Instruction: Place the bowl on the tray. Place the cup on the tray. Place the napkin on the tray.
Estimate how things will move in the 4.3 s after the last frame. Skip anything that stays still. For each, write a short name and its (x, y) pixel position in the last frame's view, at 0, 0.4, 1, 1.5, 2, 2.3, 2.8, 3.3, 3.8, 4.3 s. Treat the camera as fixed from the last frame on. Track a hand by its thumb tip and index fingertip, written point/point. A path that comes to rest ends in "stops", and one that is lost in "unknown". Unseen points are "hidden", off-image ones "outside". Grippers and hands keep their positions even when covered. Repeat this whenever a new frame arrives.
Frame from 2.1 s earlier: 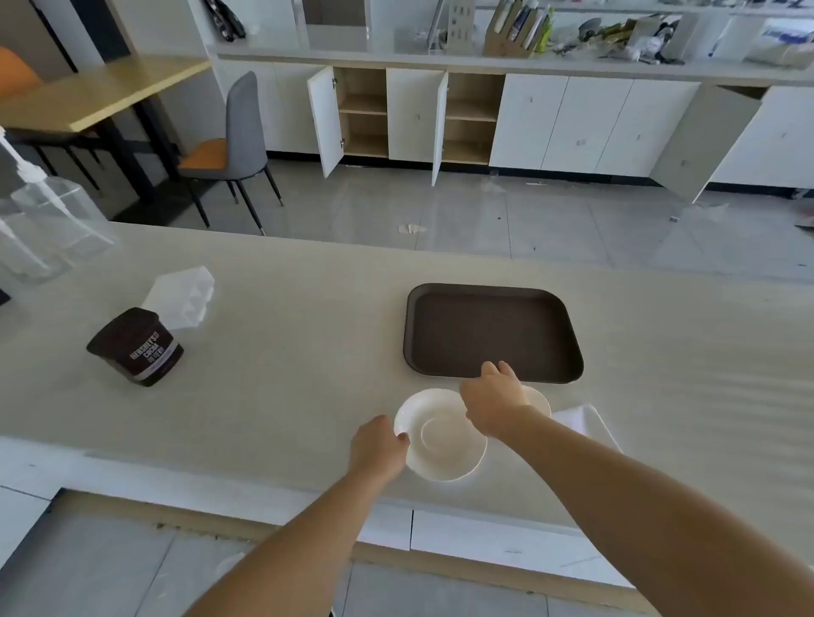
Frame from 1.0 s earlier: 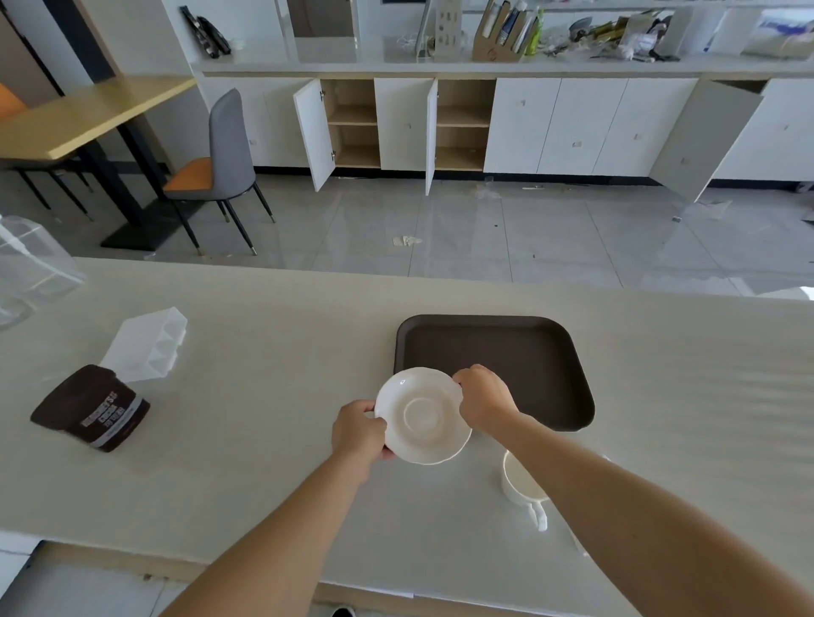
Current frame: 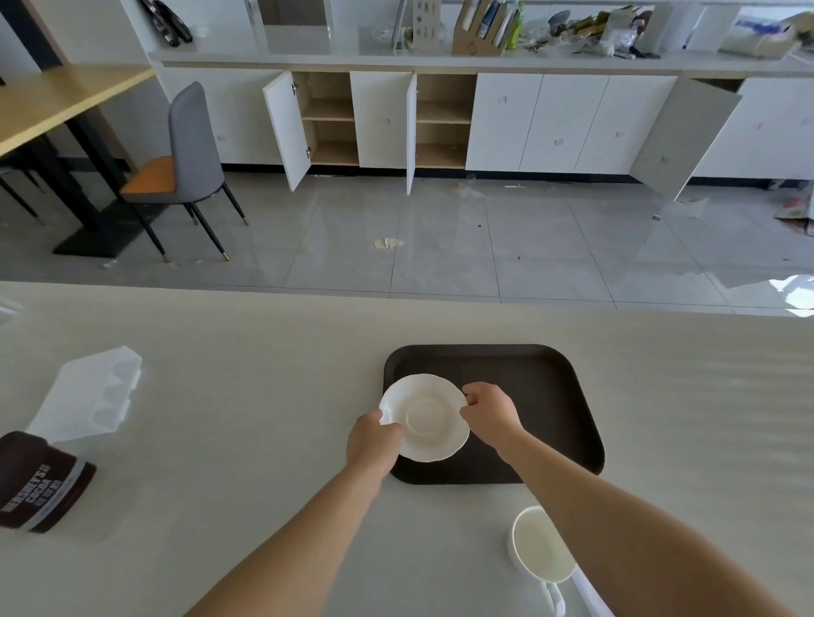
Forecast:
white cup with handle: (542, 546) (542, 546) (542, 546) (541, 535) (517, 454) (509, 412) (502, 410) stops
folded white napkin: (593, 597) (593, 597) (593, 597) (593, 597) (593, 597) (593, 597) (593, 597) (593, 597) (611, 573) (607, 575)
left hand: (391, 437)/(381, 431) (390, 436)/(393, 425) (348, 510)/(328, 476) (340, 506)/(325, 472) stops
right hand: (476, 416)/(460, 410) (476, 418)/(470, 396) (568, 569)/(589, 586) (552, 572)/(569, 601) (540, 475)/(547, 488) (528, 427)/(534, 441) (529, 420)/(526, 429) (593, 478)/(591, 465) (602, 550)/(632, 526) (605, 555)/(636, 554)

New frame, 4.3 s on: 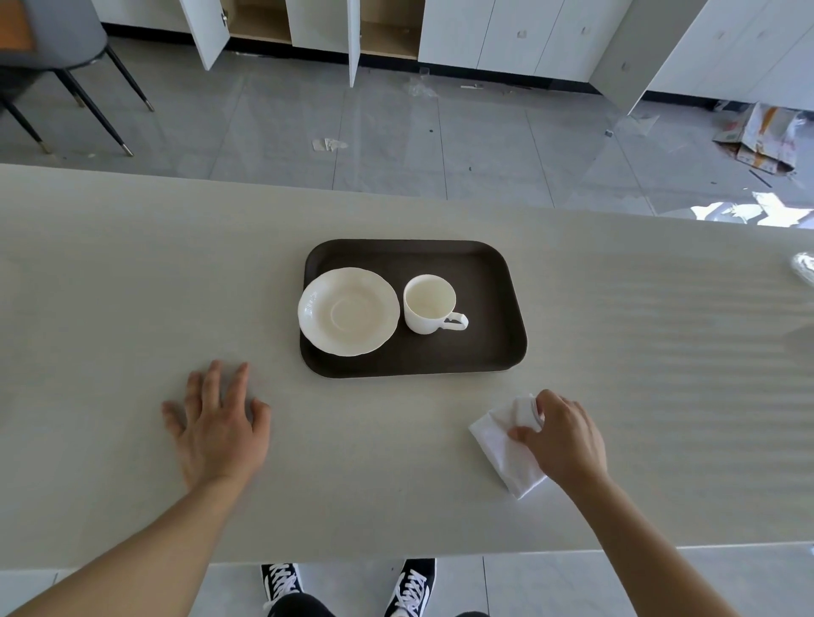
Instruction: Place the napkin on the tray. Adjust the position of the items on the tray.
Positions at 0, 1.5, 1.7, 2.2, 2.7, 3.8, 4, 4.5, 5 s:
shallow white bowl: (348, 312) (348, 312) (348, 312) (348, 312) (350, 312) (354, 278) (354, 275) stops
folded white napkin: (514, 445) (496, 333) stops
right hand: (515, 431)/(542, 428) (492, 298)/(491, 294) (437, 258)/(438, 260) (390, 252)/(391, 258) (372, 283)/(381, 283) (396, 270)/(396, 263) stops

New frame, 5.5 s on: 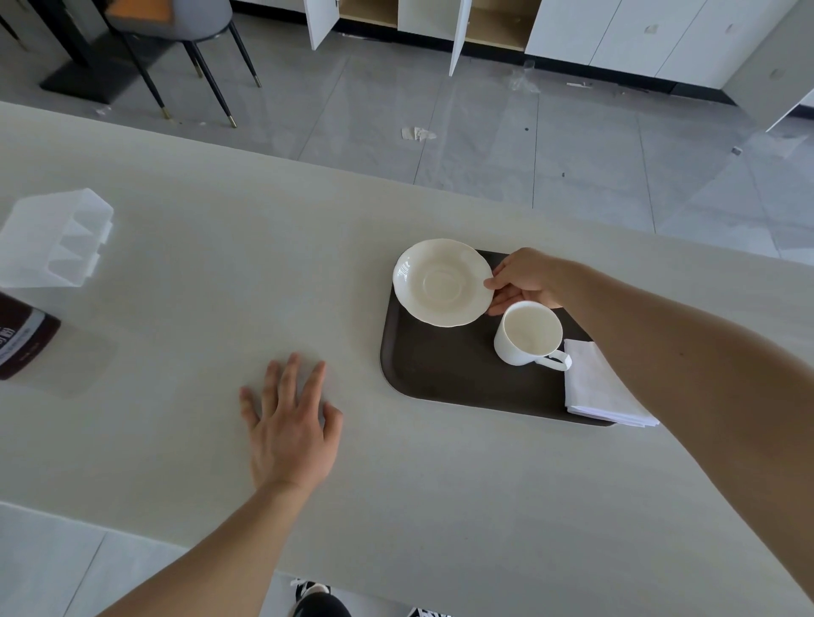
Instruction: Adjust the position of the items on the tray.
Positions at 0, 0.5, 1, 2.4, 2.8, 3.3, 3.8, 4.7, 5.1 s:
white cup with handle: (528, 333) (528, 333) (526, 332) (529, 288) stops
folded white napkin: (607, 384) (607, 384) (607, 384) (607, 384) (607, 384) (607, 384) (607, 384) (605, 379) (584, 340)
right hand: (488, 290)/(489, 288) (554, 271)/(550, 276) (562, 355)/(560, 357) (527, 313)/(523, 333) (529, 314)/(524, 334) (527, 312)/(524, 328) (544, 324)/(554, 325) (639, 388)/(646, 384) (614, 347)/(621, 342)

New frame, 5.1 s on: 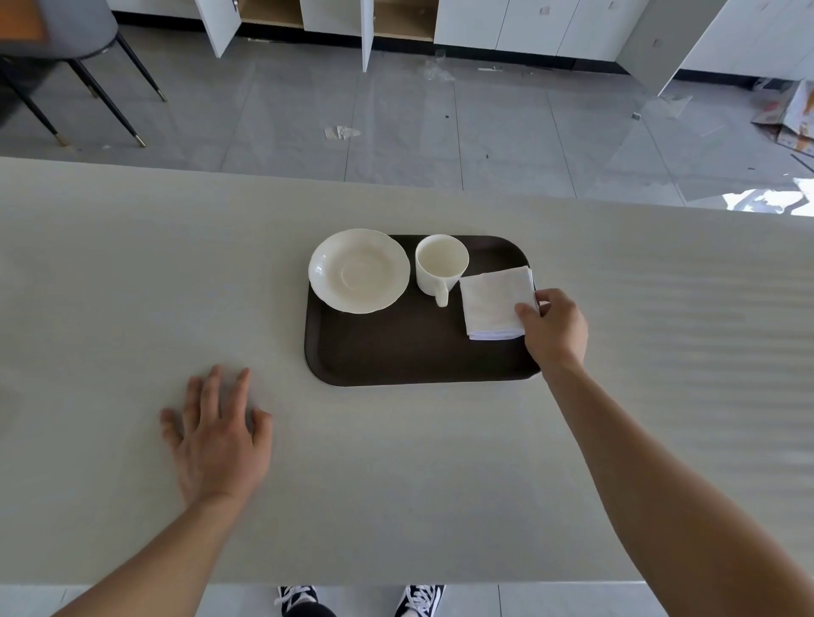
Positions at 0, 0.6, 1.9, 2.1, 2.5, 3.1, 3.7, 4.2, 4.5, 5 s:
folded white napkin: (499, 304) (491, 302) (490, 281) (489, 282) (493, 282) (495, 277) (493, 277) stops
left hand: (252, 415)/(239, 377) (254, 413)/(239, 378) (254, 416)/(240, 379) (296, 405)/(286, 373) (495, 343)/(479, 310) (497, 333)/(475, 302) (503, 347)/(477, 300) (505, 343)/(477, 298) (499, 343)/(475, 299) (487, 343)/(467, 299)
right hand: (525, 305)/(531, 300) (491, 336)/(500, 305) (493, 313)/(489, 295) (504, 317)/(501, 293) (520, 310)/(521, 301) (519, 312)/(525, 305) (502, 306)/(512, 269) (512, 286)/(515, 261) (510, 301)/(508, 282) (502, 300)/(502, 279)

